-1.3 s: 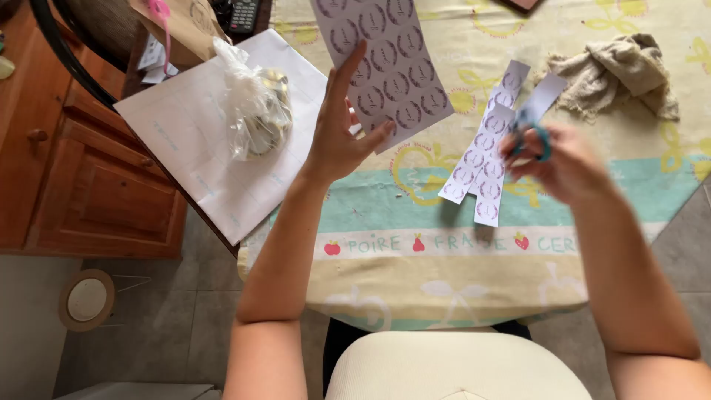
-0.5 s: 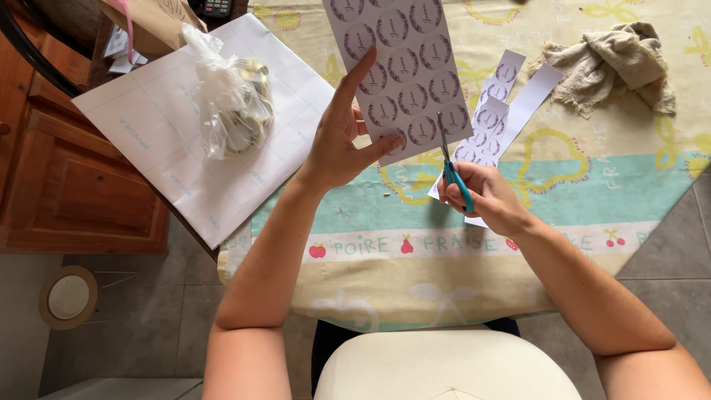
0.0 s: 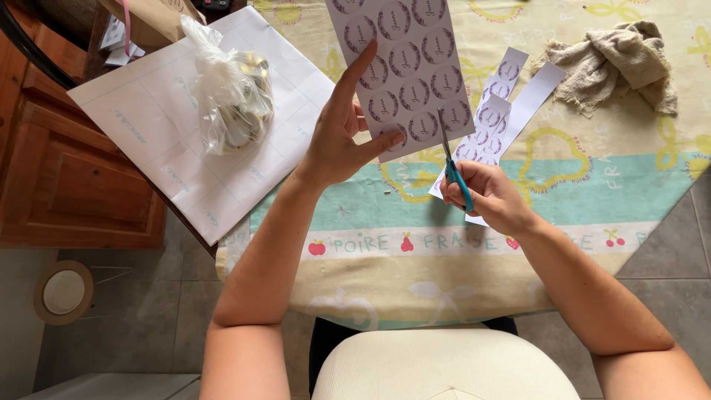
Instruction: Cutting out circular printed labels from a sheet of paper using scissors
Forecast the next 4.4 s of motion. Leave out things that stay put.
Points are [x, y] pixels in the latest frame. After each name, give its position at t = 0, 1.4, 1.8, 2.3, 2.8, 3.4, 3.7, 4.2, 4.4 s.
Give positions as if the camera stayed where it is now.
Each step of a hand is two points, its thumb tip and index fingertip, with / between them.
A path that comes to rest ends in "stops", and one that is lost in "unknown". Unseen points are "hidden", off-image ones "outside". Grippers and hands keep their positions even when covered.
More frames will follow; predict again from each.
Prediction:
teal-handled scissors: [451, 164] [451, 164] [456, 169] [465, 178] [467, 192] [452, 175] [462, 162] [461, 150] [466, 159]
printed label sheet: [402, 69] [417, 80] [422, 84] [434, 92] [421, 100] [424, 108] [431, 110] [430, 110] [437, 115]
left hand: [404, 133]/[371, 48] [404, 128]/[387, 60] [409, 133]/[392, 65] [418, 142]/[406, 74] [406, 130]/[395, 72] [397, 126]/[405, 83] [411, 133]/[411, 85] [410, 130]/[409, 82] [416, 137]/[417, 90]
right hand: [449, 189]/[446, 196] [445, 189]/[448, 196] [445, 185]/[450, 196] [451, 181]/[448, 193] [454, 184]/[453, 189] [459, 196]/[454, 212] [461, 178]/[439, 179] [455, 172]/[438, 176] [466, 172]/[443, 159]

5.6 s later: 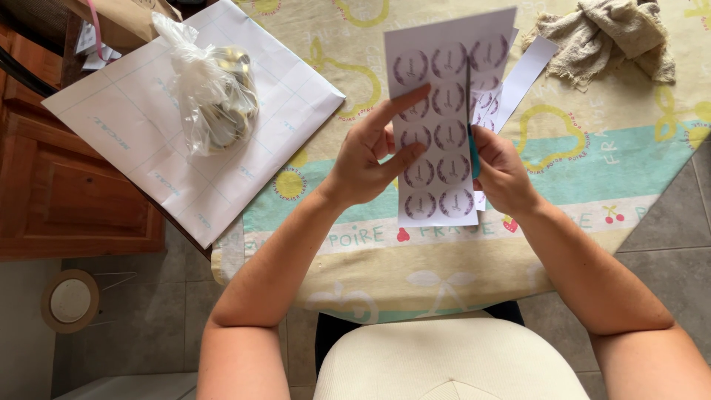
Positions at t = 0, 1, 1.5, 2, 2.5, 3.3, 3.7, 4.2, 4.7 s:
teal-handled scissors: [472, 139] [490, 122] [491, 119] [468, 139] [451, 159] [444, 175] [444, 173] [441, 169] [442, 162]
printed label sheet: [439, 122] [450, 144] [447, 142] [379, 72] [386, 80] [415, 99] [416, 98] [413, 95] [418, 92]
left hand: [425, 146]/[424, 84] [441, 164]/[449, 106] [438, 160]/[445, 102] [378, 105]/[357, 65] [367, 99]/[334, 53] [396, 124]/[365, 73] [399, 124]/[366, 69] [398, 121]/[362, 66] [407, 127]/[372, 67]
right hand: [466, 155]/[457, 158] [477, 143]/[468, 143] [480, 140]/[477, 147] [467, 165]/[456, 172] [457, 186]/[448, 191] [442, 199]/[440, 202] [442, 198]/[439, 200] [440, 193]/[445, 201] [438, 188]/[448, 198]

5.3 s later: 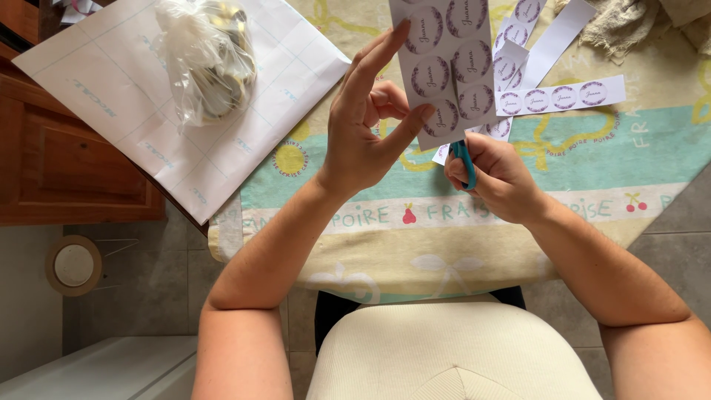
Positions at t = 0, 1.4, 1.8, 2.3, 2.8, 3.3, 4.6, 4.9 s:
teal-handled scissors: [461, 148] [476, 179] [470, 143] [476, 148] [472, 141] [479, 134] [498, 119] [497, 111]
printed label sheet: [447, 61] [438, 78] [448, 85] [456, 94] [450, 97] [453, 119] [464, 146] [460, 145]
left hand: [429, 108]/[399, 35] [408, 93]/[392, 33] [416, 108]/[405, 44] [427, 122]/[422, 57] [415, 101]/[403, 43] [430, 117]/[423, 58] [449, 147]/[456, 89] [447, 143]/[453, 87]
right hand: [450, 163]/[460, 177] [463, 169]/[477, 189] [469, 162]/[450, 157] [466, 159]/[458, 165] [467, 161]/[465, 173] [471, 157]/[464, 170] [487, 145]/[465, 121] [488, 141]/[468, 127]

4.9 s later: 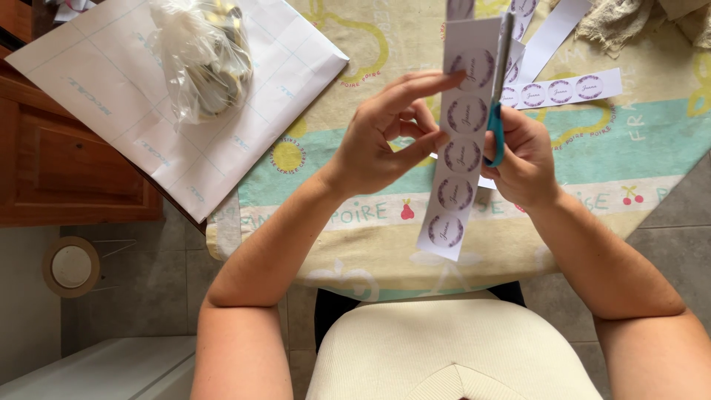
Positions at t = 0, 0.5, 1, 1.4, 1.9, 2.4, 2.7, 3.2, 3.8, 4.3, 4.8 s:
teal-handled scissors: [497, 106] [528, 92] [574, 48] [549, 12] [450, 95] [449, 92] [452, 88] [526, 48] [448, 101] [446, 96] [448, 91]
printed label sheet: [461, 139] [443, 173] [453, 114] [381, 51] [353, 70] [360, 71] [357, 76] [403, 82] [385, 66] [383, 67] [372, 76]
left hand: [448, 138]/[453, 81] [429, 166]/[425, 145] [453, 145]/[468, 95] [445, 28]/[447, 31] [420, 47]/[423, 38] [430, 49]/[425, 32] [435, 57]/[433, 40] [448, 74]/[451, 50] [430, 60]/[421, 36] [430, 57]/[419, 33] [439, 64]/[425, 36]
right hand: [488, 136]/[468, 122] [504, 116]/[508, 96] [541, 72]/[545, 74] [511, 43]/[487, 64] [441, 117]/[435, 138] [441, 115]/[443, 141] [441, 111]/[444, 137] [486, 75]/[489, 82] [436, 124]/[431, 144] [435, 119]/[439, 144] [436, 115]/[442, 147]

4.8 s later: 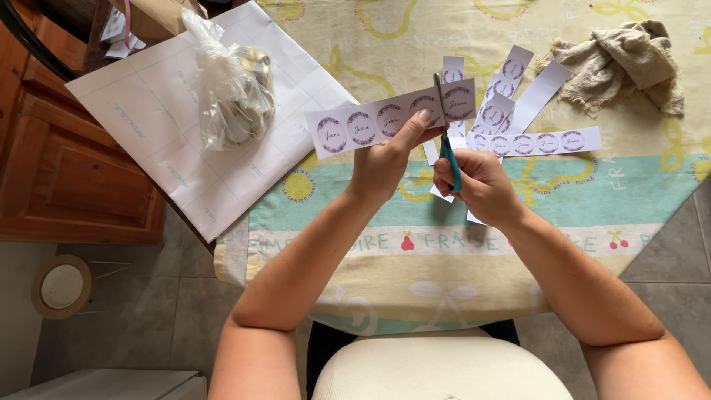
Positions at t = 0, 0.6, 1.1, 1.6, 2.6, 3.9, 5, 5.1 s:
teal-handled scissors: [446, 139] [472, 115] [497, 110] [445, 144] [447, 140] [438, 152] [493, 122] [500, 119]
printed label sheet: [380, 122] [367, 103] [403, 103] [408, 109] [389, 113] [414, 110] [434, 128] [442, 123]
left hand: [438, 116]/[427, 93] [409, 98]/[399, 89] [417, 106]/[413, 94] [436, 114]/[425, 99] [417, 110]/[404, 87] [428, 112]/[418, 94] [453, 135]/[449, 107] [438, 124]/[442, 106]
right hand: [435, 159]/[440, 187] [467, 126]/[451, 158] [485, 125]/[458, 141] [437, 159]/[431, 179] [446, 153]/[438, 188] [429, 169]/[426, 194] [458, 142]/[460, 147] [464, 136]/[464, 141]

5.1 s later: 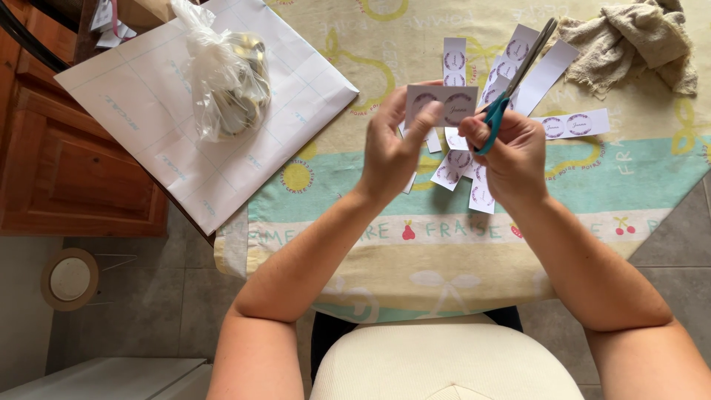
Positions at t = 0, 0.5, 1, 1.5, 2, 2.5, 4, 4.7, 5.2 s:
teal-handled scissors: [503, 100] [437, 139] [439, 135] [439, 132] [459, 129] [505, 81] [444, 135] [441, 133] [432, 141]
printed label sheet: [442, 106] [426, 80] [429, 87] [415, 94] [397, 104] hidden [405, 170] stops
strip of printed labels: [454, 71] [454, 71] [454, 71] [454, 71] [454, 71] [454, 71] [502, 60] [483, 65] [471, 85]
left hand: [438, 107]/[443, 88] [413, 90]/[418, 83] [418, 94]/[424, 87] [420, 98]/[426, 95] [398, 103]/[407, 109] [429, 192]/[440, 175] [415, 92]/[417, 91] [416, 94]/[417, 94] [415, 96]/[414, 97]
right hand: [466, 119]/[466, 124] [426, 153]/[427, 172] [431, 149]/[431, 172] [431, 151]/[434, 178] [490, 121]/[474, 189] [484, 97]/[485, 124] [438, 150]/[439, 168] [434, 150]/[439, 173] [432, 150]/[432, 185]

